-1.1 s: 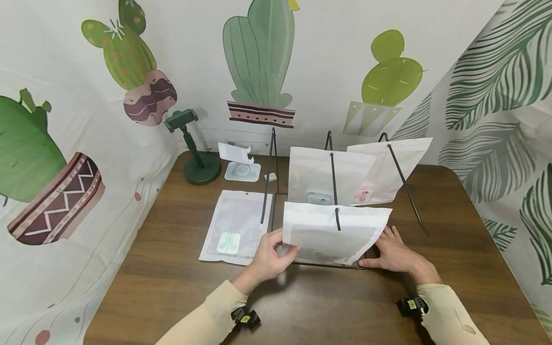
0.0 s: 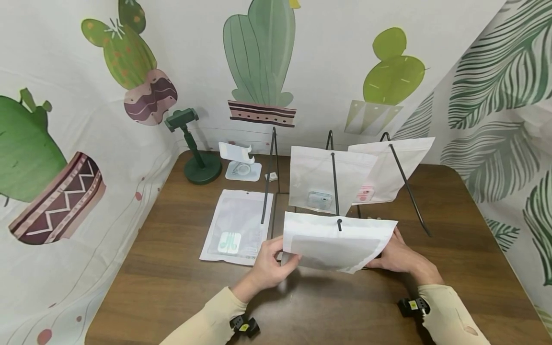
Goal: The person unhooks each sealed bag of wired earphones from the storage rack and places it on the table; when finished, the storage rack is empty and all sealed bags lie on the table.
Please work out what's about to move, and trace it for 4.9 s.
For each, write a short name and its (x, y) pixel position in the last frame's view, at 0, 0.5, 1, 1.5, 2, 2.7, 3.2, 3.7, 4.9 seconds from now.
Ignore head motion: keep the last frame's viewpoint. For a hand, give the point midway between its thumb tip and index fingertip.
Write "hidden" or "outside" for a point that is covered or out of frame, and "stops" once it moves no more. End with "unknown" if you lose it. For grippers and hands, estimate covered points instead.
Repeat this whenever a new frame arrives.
sealed bag of white earphones: (335, 242) (336, 245) (337, 250) (337, 254) (328, 257) (297, 258) (277, 252) (255, 246) (206, 227)
left hand: (304, 252) (304, 254) (303, 259) (303, 261) (296, 266) (270, 268) (251, 265) (233, 261) (188, 245)

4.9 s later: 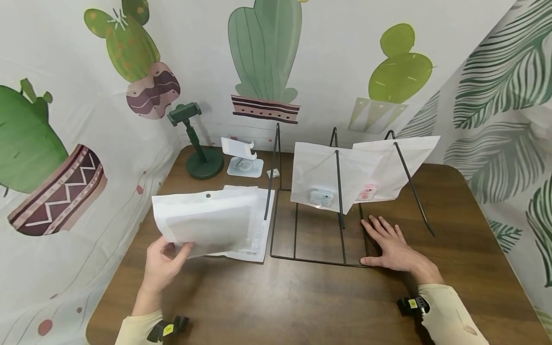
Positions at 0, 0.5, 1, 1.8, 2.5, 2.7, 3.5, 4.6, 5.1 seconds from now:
sealed bag of white earphones: (208, 223) (185, 214) (174, 209) (165, 205) (175, 212) (176, 216) stops
left hand: (189, 241) (169, 233) (157, 226) (142, 220) (150, 215) (151, 214) (153, 218) (174, 214) (207, 214)

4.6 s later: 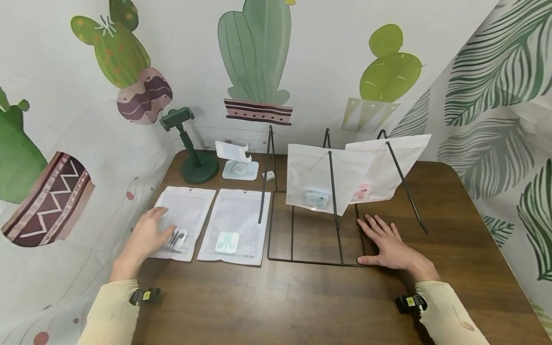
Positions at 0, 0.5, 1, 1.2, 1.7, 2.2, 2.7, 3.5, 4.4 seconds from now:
left hand: (169, 219) (203, 218) (227, 221) (234, 222) (248, 226) (261, 230) (270, 235) unknown

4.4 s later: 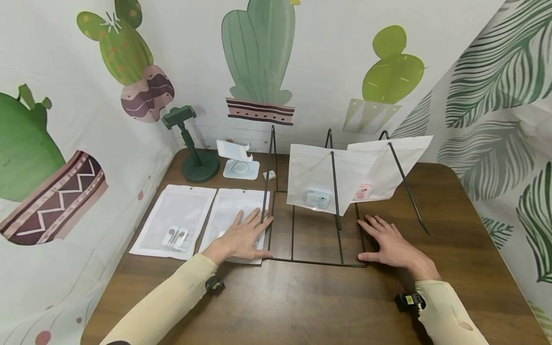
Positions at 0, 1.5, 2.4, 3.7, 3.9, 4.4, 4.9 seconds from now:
right hand: (360, 239) (356, 221) (346, 211) (334, 203) stops

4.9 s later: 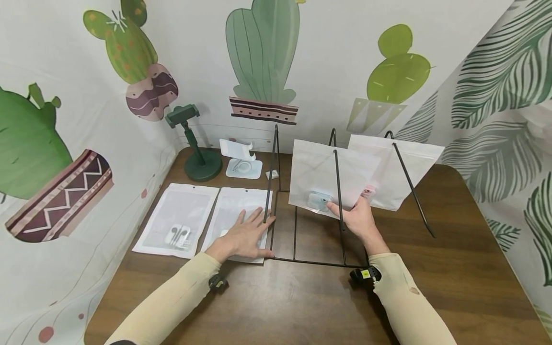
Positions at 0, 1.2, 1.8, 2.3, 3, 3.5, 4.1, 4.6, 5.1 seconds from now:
sealed bag of blue earphones: (332, 177) (336, 187) (337, 191) (336, 193) (335, 198) (336, 204) (336, 208) (337, 211) (336, 217)
right hand: (334, 202) (341, 211) (342, 215) (342, 218) (341, 224) (341, 228) (344, 231) (344, 233) (345, 239)

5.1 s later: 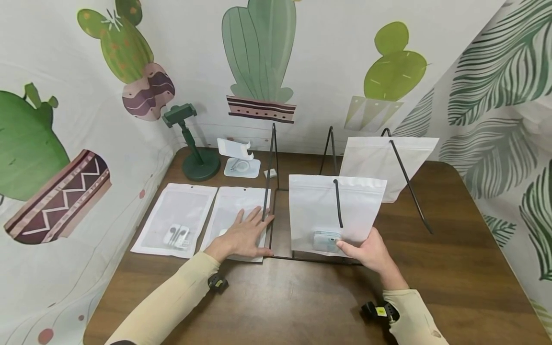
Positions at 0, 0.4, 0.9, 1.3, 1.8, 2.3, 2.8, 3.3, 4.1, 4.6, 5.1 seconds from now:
sealed bag of blue earphones: (335, 215) (335, 217) (336, 220) (337, 223) (337, 224) (338, 227) (339, 230) (338, 234) (338, 239) (339, 243) (340, 248)

